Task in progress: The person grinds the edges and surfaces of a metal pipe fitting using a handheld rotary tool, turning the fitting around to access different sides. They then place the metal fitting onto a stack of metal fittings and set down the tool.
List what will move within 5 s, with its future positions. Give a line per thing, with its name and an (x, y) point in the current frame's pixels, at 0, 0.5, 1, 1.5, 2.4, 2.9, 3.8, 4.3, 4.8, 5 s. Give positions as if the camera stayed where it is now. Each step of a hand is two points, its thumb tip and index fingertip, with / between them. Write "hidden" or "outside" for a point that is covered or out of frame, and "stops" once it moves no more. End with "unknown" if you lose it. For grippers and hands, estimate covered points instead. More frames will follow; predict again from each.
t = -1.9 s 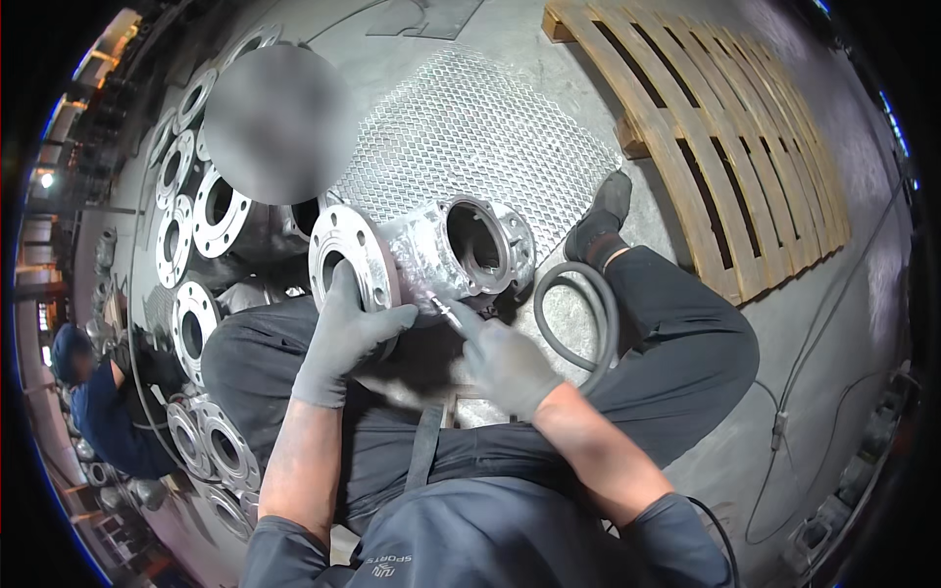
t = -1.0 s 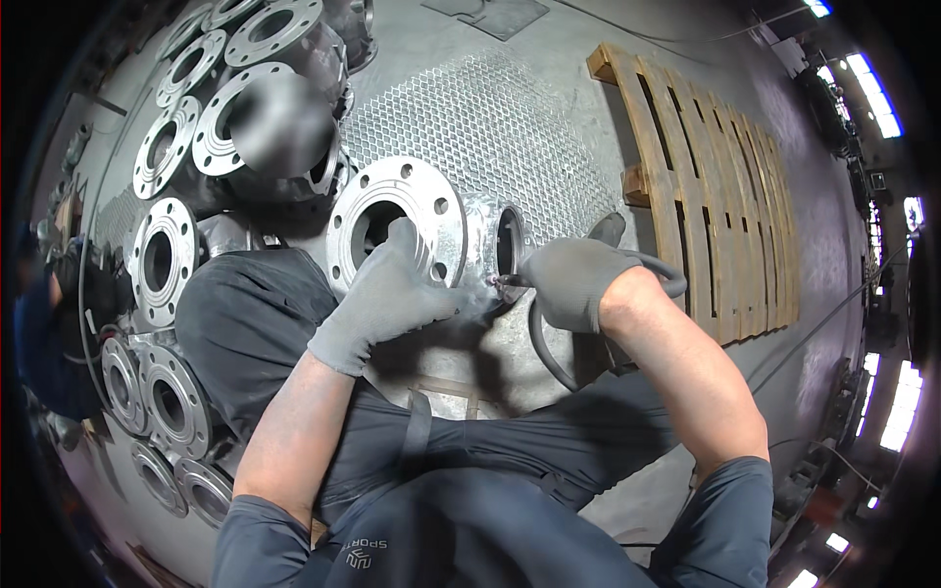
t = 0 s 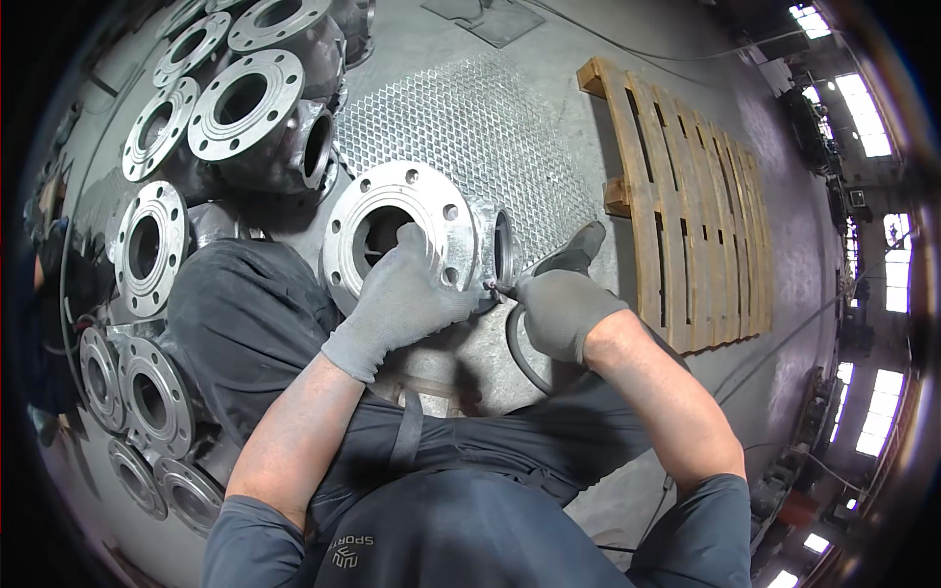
flanged metal pipe fitting: (426, 247) (424, 249) (422, 248) (425, 249) (443, 249) (445, 248) (447, 245) (450, 232) stops
handheld rotary grinder with hose: (510, 293) (513, 298) (502, 303) (494, 301) (472, 301) (480, 298) (484, 302) (469, 289) (457, 269) (439, 272)
left hand: (481, 300)/(417, 254) (478, 292)/(413, 255) (469, 277)/(403, 245) (459, 284)/(403, 251) (450, 277)/(404, 248) (452, 272)/(409, 245) (448, 263)/(405, 235) (443, 204)/(410, 205) (415, 172)/(404, 187) (405, 161)/(398, 175)
right hand: (544, 316)/(540, 316) (532, 318)/(534, 320) (514, 320)/(508, 316) (501, 318)/(493, 314) (469, 326)/(479, 294) (483, 327)/(489, 301) (489, 325)/(493, 304) (475, 306)/(478, 291) (466, 287)/(467, 275) (443, 297)/(446, 286)

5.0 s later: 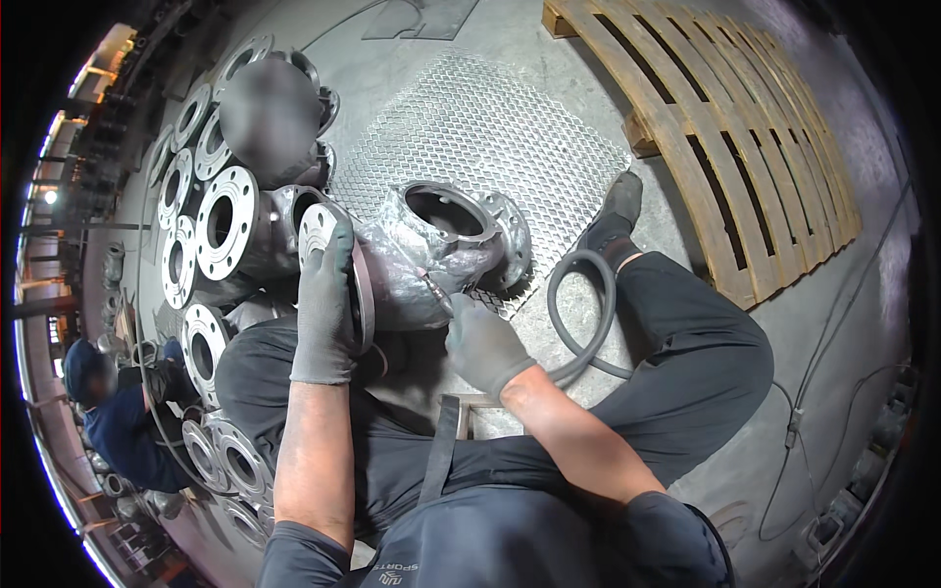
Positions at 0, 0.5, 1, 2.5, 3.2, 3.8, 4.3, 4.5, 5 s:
flanged metal pipe fitting: (418, 262) (415, 261) (419, 257) (411, 257) (411, 220) (402, 200) (410, 209) stops
handheld rotary grinder with hose: (444, 300) (429, 291) (426, 318) (491, 274) (527, 235) (458, 199) (435, 232) (447, 246) (459, 255)
left hand: (340, 227)/(355, 233) (338, 224)/(358, 242) (339, 219)/(357, 235) (356, 220)/(360, 230) (349, 228)/(328, 184) (339, 193)/(328, 175) (347, 200)/(322, 187) (342, 202)/(327, 191) (356, 192)/(326, 188)
right hand: (455, 323)/(458, 311) (438, 321)/(441, 309) (438, 338)/(445, 324) (503, 278)/(501, 264) (537, 248)/(530, 224) (471, 210)/(456, 192) (448, 249)/(440, 222) (457, 265)/(450, 234) (464, 273)/(462, 239)

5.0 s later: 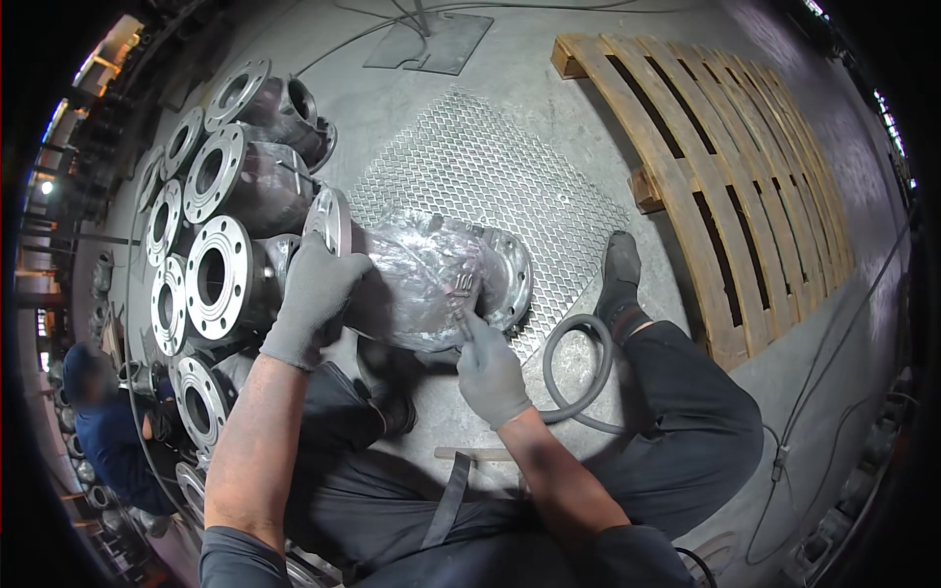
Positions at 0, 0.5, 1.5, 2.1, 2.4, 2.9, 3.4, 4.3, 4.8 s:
handheld rotary grinder with hose: (465, 326) (441, 293) (426, 326) (478, 290) (510, 284) (509, 275) (517, 257) (508, 245) (509, 279)
left hand: (358, 259)/(325, 246) (335, 210)/(356, 239) (332, 202)/(343, 250) (324, 205)/(340, 233) (306, 207)/(328, 223) (303, 210)/(322, 221) (335, 224)/(336, 241) (335, 239)/(337, 247) (322, 220)/(329, 227)
right hand: (469, 345)/(468, 309) (447, 322)/(445, 293) (437, 361)/(438, 316) (480, 325)/(475, 291) (512, 295)/(508, 273) (513, 288)/(505, 266) (520, 266)/(514, 261) (521, 259)/(519, 261) (513, 291)/(511, 262)

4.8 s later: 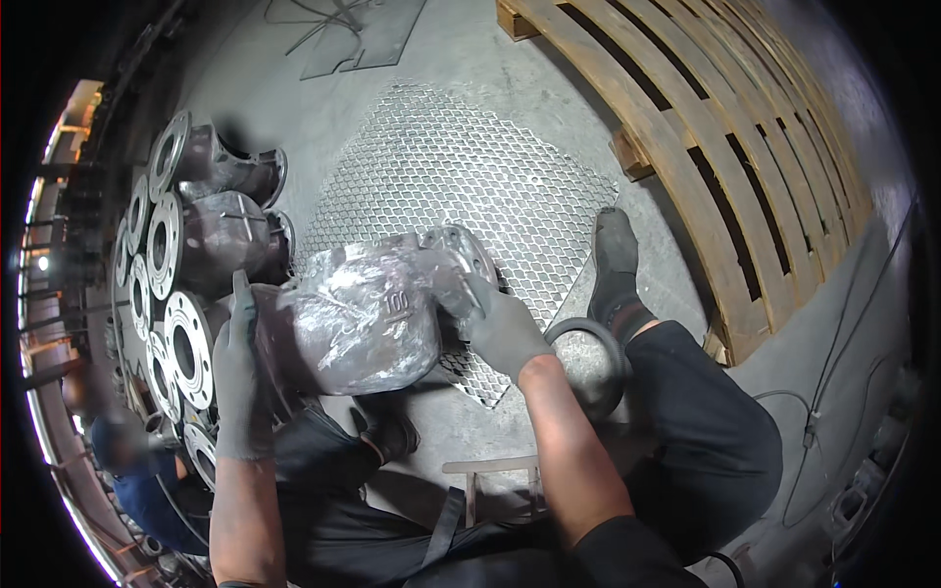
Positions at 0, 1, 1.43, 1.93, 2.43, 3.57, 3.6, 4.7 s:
flanged metal pipe fitting: (365, 315) (356, 323) (355, 318) (355, 313) (358, 302) (356, 301) (357, 301) (359, 288)
handheld rotary grinder with hose: (473, 295) (434, 278) (382, 331) (435, 310) (441, 304) (439, 291) (436, 296) (503, 296)
left hand: (247, 291)/(266, 286) (238, 311)/(244, 289) (237, 300)/(252, 293) (229, 291)/(260, 297) (227, 277)/(252, 277) (232, 279)/(251, 269) (232, 278)/(251, 268) (301, 309)/(241, 253)
right hand: (478, 311)/(474, 273) (443, 293)/(418, 251) (413, 350)/(393, 300) (444, 325)/(440, 284) (445, 315)/(448, 291) (453, 315)/(442, 287) (452, 315)/(441, 287) (500, 307)/(493, 278)

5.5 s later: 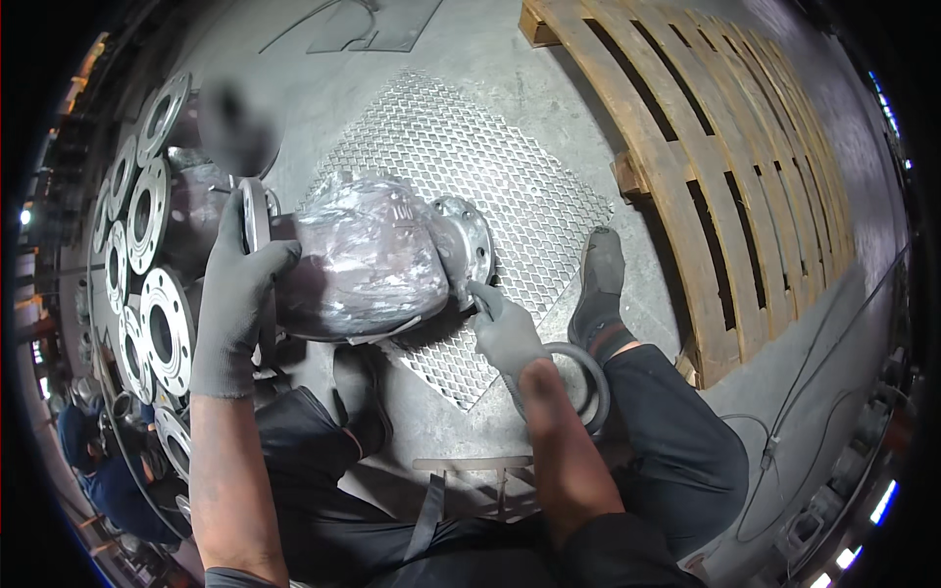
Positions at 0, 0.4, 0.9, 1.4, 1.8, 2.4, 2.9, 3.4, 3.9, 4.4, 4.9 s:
flanged metal pipe fitting: (360, 262) (352, 247) (354, 224) (353, 227) (351, 229) (354, 230) (355, 234) (355, 245) (352, 268) stops
handheld rotary grinder with hose: (479, 303) (473, 265) (454, 258) (462, 262) (455, 259) (448, 262) (454, 272) (467, 309) (473, 302) (462, 294) (451, 282)
left hand: (284, 250)/(255, 193) (255, 223)/(249, 167) (262, 197)/(273, 134) (262, 195)/(274, 132) (261, 198)/(270, 136) (264, 196)/(270, 141) (265, 199)/(269, 142) (264, 214)/(255, 168) (257, 258)/(244, 222) (246, 256)/(234, 226) (240, 255)/(228, 225)
right hand: (479, 315)/(476, 286) (495, 267)/(484, 262) (484, 249)/(474, 252) (480, 251)/(475, 253) (479, 259)/(474, 261) (465, 272)/(463, 277) (476, 283)/(475, 287) (476, 321)/(474, 322) (473, 318)/(478, 315) (462, 308)/(466, 305) (457, 302)/(451, 289)

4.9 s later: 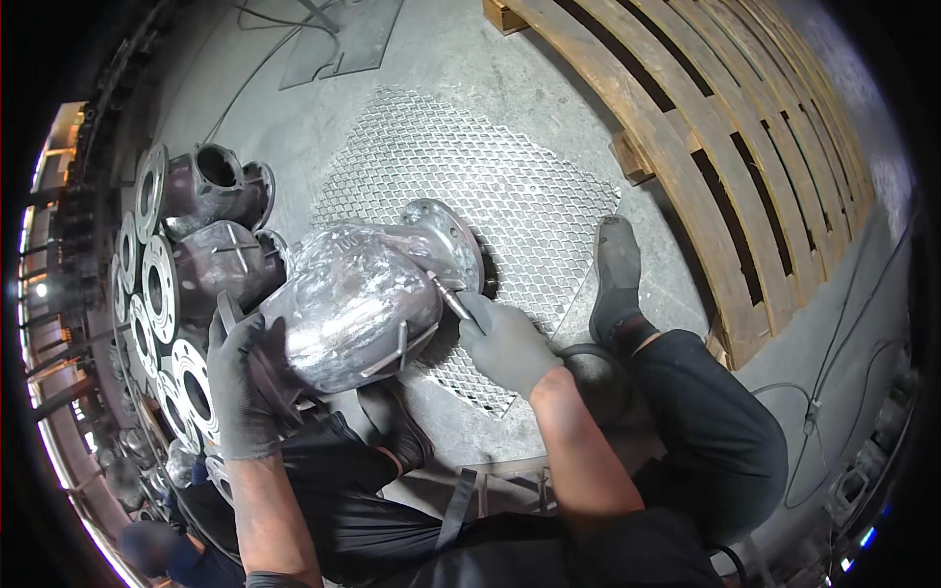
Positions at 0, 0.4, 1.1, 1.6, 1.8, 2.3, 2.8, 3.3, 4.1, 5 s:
flanged metal pipe fitting: (356, 306) (350, 303) (345, 302) (342, 303) (341, 303) (349, 303) (354, 294) (347, 296) (390, 412) (388, 419)
handheld rotary grinder with hose: (457, 304) (445, 305) (431, 290) (446, 278) (396, 326) (426, 343) (418, 305) (476, 294) (490, 375) (456, 391)
left hand: (247, 321)/(233, 290) (248, 307)/(239, 280) (240, 295)/(242, 282) (241, 293)/(246, 277) (239, 289)/(249, 275) (247, 273)/(254, 263) (242, 253)/(252, 257) (331, 380)/(251, 303) (341, 475)/(271, 400) (358, 477)/(271, 417)
right hand: (465, 325)/(459, 310) (461, 329)/(443, 303) (447, 306)/(446, 295) (454, 292)/(457, 288) (418, 355)/(399, 317) (429, 370)/(426, 324) (433, 338)/(434, 295) (477, 315)/(479, 283) (496, 399)/(495, 364) (470, 410)/(456, 377)

